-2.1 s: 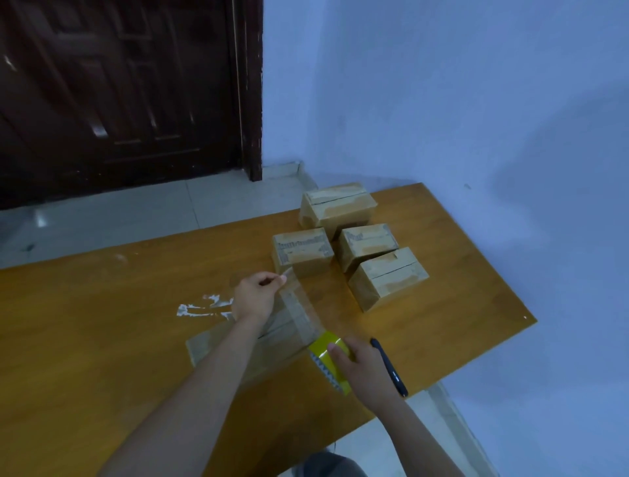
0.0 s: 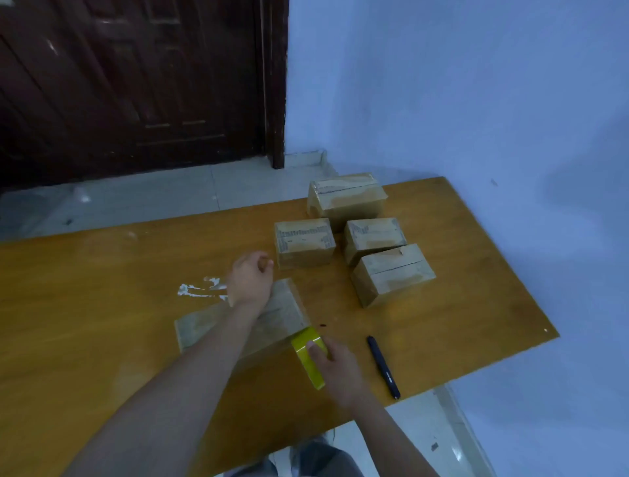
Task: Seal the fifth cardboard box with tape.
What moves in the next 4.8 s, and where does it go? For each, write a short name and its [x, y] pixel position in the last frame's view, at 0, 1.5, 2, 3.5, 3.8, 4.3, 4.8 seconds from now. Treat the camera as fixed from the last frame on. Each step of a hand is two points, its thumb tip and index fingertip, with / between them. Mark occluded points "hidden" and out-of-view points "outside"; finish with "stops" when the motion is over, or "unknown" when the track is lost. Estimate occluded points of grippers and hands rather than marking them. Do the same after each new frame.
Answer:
yellow roll of packing tape: [311, 357] [316, 374] stops
black pen-shaped cutter: [383, 367] [383, 367] [381, 356] [368, 334] [367, 346] [384, 348] [384, 348]
left hand: [268, 263]/[267, 259] [321, 355]/[294, 313] [322, 369]/[296, 310] [323, 369]/[295, 309] [324, 370]/[295, 309] [318, 342]/[299, 307] [304, 322]/[293, 317]
right hand: [307, 342]/[306, 358] [319, 371]/[312, 374] [368, 349]/[382, 343] [357, 330]/[362, 333] [344, 340]/[349, 326] [314, 353]/[309, 353] [321, 356]/[315, 354]

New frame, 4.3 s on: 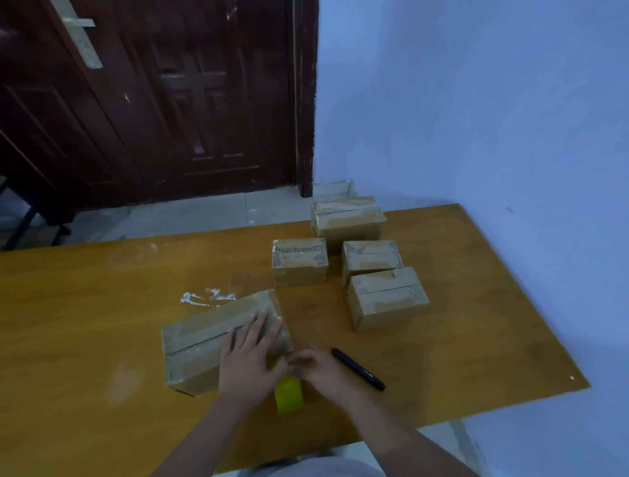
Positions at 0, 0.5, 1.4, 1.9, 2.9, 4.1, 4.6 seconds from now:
yellow roll of packing tape: [288, 390] [292, 389] [306, 387] stops
left hand: [289, 354]/[279, 319] [278, 333]/[274, 329] [273, 299]/[261, 289] [271, 293]/[267, 294] [280, 288]/[280, 291] [280, 332]/[284, 330] [279, 337]/[284, 336]
right hand: [287, 366]/[282, 366] [294, 371]/[290, 369] [305, 371]/[304, 369] stops

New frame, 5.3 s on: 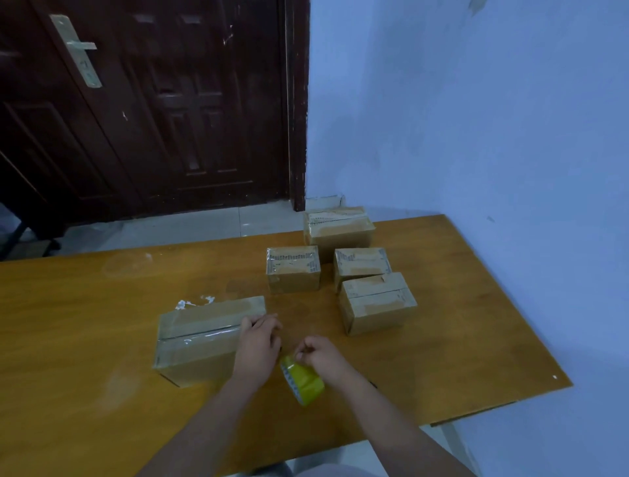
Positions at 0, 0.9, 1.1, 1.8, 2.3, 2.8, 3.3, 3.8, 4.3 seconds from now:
long cardboard box with red and yellow sticker: [211, 340] [224, 344] [220, 333] [204, 305] [225, 330] stops
yellow roll of packing tape: [303, 380] [289, 366] [287, 365] [284, 348] [284, 374] [263, 338] [236, 346] [227, 344] [218, 305]
left hand: [270, 337]/[277, 329] [169, 322]/[163, 339] [155, 312]/[164, 330] [161, 337]/[119, 286] [181, 368]/[175, 347] [210, 295]/[225, 296] [227, 316]/[217, 315] [217, 301]/[207, 315] [201, 277]/[199, 275]
right hand: [295, 359]/[296, 359] [275, 338]/[269, 339] [284, 340]/[266, 329] [278, 327]/[271, 330] [281, 354]/[272, 359] [259, 300]/[255, 307] [216, 301]/[231, 312] [214, 299]/[221, 312] [209, 293]/[213, 284]

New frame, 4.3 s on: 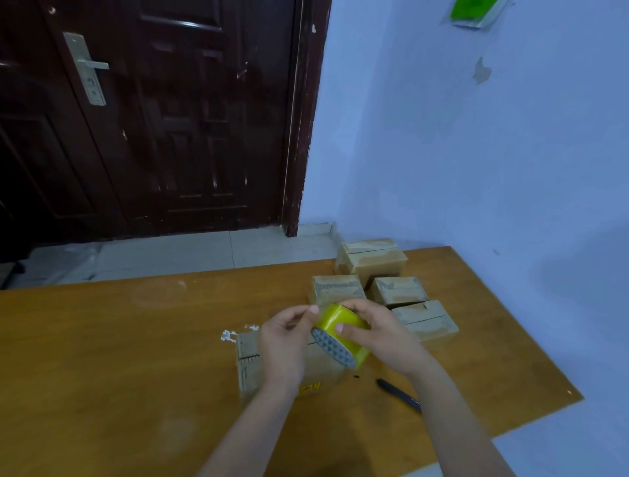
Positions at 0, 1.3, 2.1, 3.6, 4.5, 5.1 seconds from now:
yellow roll of packing tape: [341, 335] [320, 317] [337, 331] [369, 334] [352, 346] [351, 352]
left hand: [317, 309]/[320, 306] [282, 330]/[290, 321] [254, 349]/[255, 350] [232, 358]/[235, 360] [226, 363]/[227, 364] [231, 365]/[236, 363]
right hand: [331, 324]/[329, 315] [337, 308]/[325, 321] [328, 321]/[350, 324] [346, 314]/[363, 326] [337, 326]/[346, 336] [340, 332]/[338, 337]

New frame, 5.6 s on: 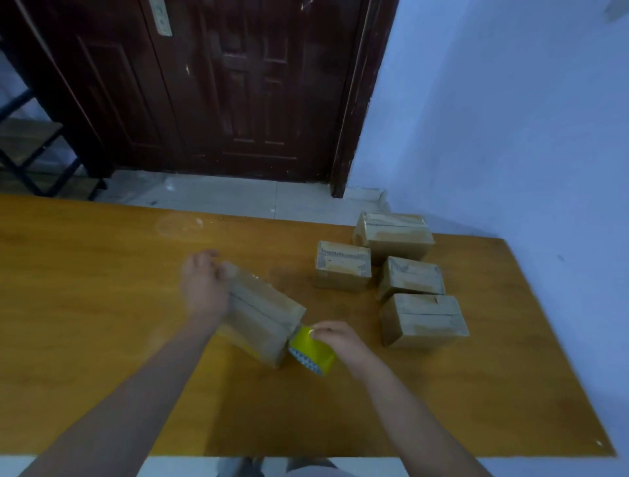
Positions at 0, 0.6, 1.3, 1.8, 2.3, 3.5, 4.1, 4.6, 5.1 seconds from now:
long cardboard box with red and yellow sticker: [255, 314] [249, 309] [251, 309] [249, 311] [248, 311] [245, 309] [245, 308] [244, 308] [237, 326]
yellow roll of packing tape: [312, 350] [309, 377] [308, 374] [308, 374] [308, 374] [309, 377] [304, 378] [309, 377] [328, 365]
black pen-shaped cutter: [382, 384] [382, 384] [375, 377] [354, 346] [318, 353] [354, 354] stops
left hand: [215, 266]/[213, 259] [302, 350]/[272, 314] [303, 359]/[270, 311] [305, 359]/[269, 312] [304, 363]/[270, 315] [303, 362]/[270, 319] [289, 332]/[269, 326] [289, 330]/[270, 324] [292, 363]/[269, 334]
right hand: [310, 333]/[305, 336] [297, 357]/[318, 370] [370, 371]/[375, 364] [346, 345]/[348, 342] [321, 353]/[310, 348] [296, 356]/[297, 361] [293, 357]/[293, 360] [305, 363]/[307, 365] [323, 348]/[323, 351]

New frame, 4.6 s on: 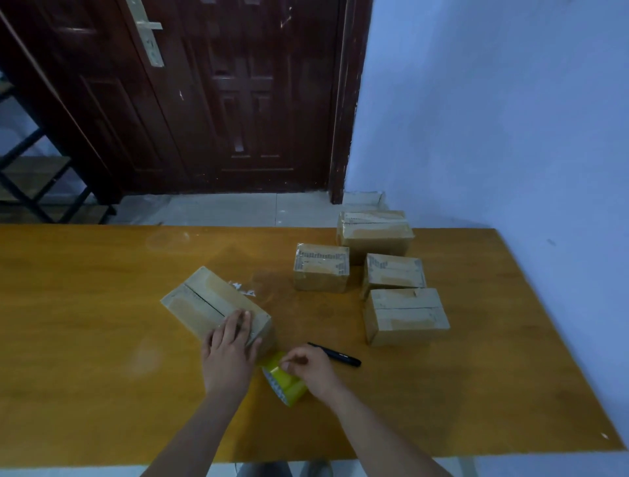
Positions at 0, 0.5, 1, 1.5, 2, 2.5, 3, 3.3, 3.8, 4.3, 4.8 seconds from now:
long cardboard box with red and yellow sticker: [216, 313] [212, 331] [210, 337] stops
yellow roll of packing tape: [284, 379] [302, 365] [301, 330] [276, 325] [263, 319] [271, 374] [277, 378] [273, 390] [281, 380] [266, 375] [267, 382]
left hand: [257, 331]/[244, 327] [266, 365]/[242, 337] [281, 290]/[261, 280] [270, 275]/[271, 285] [272, 268]/[260, 281] [272, 275]/[268, 287] [277, 279]/[267, 294] [274, 283]/[272, 296] [266, 279]/[261, 284] [269, 279]/[270, 284] [269, 282]/[273, 285]
right hand: [278, 364]/[279, 365] [295, 348]/[293, 351] [291, 309]/[288, 310] [258, 280]/[271, 270] [253, 310]/[250, 320] [251, 360]/[259, 372] [264, 351]/[273, 383] [266, 360]/[271, 390] [266, 355]/[278, 379] [258, 347]/[258, 366] [260, 350]/[262, 375]

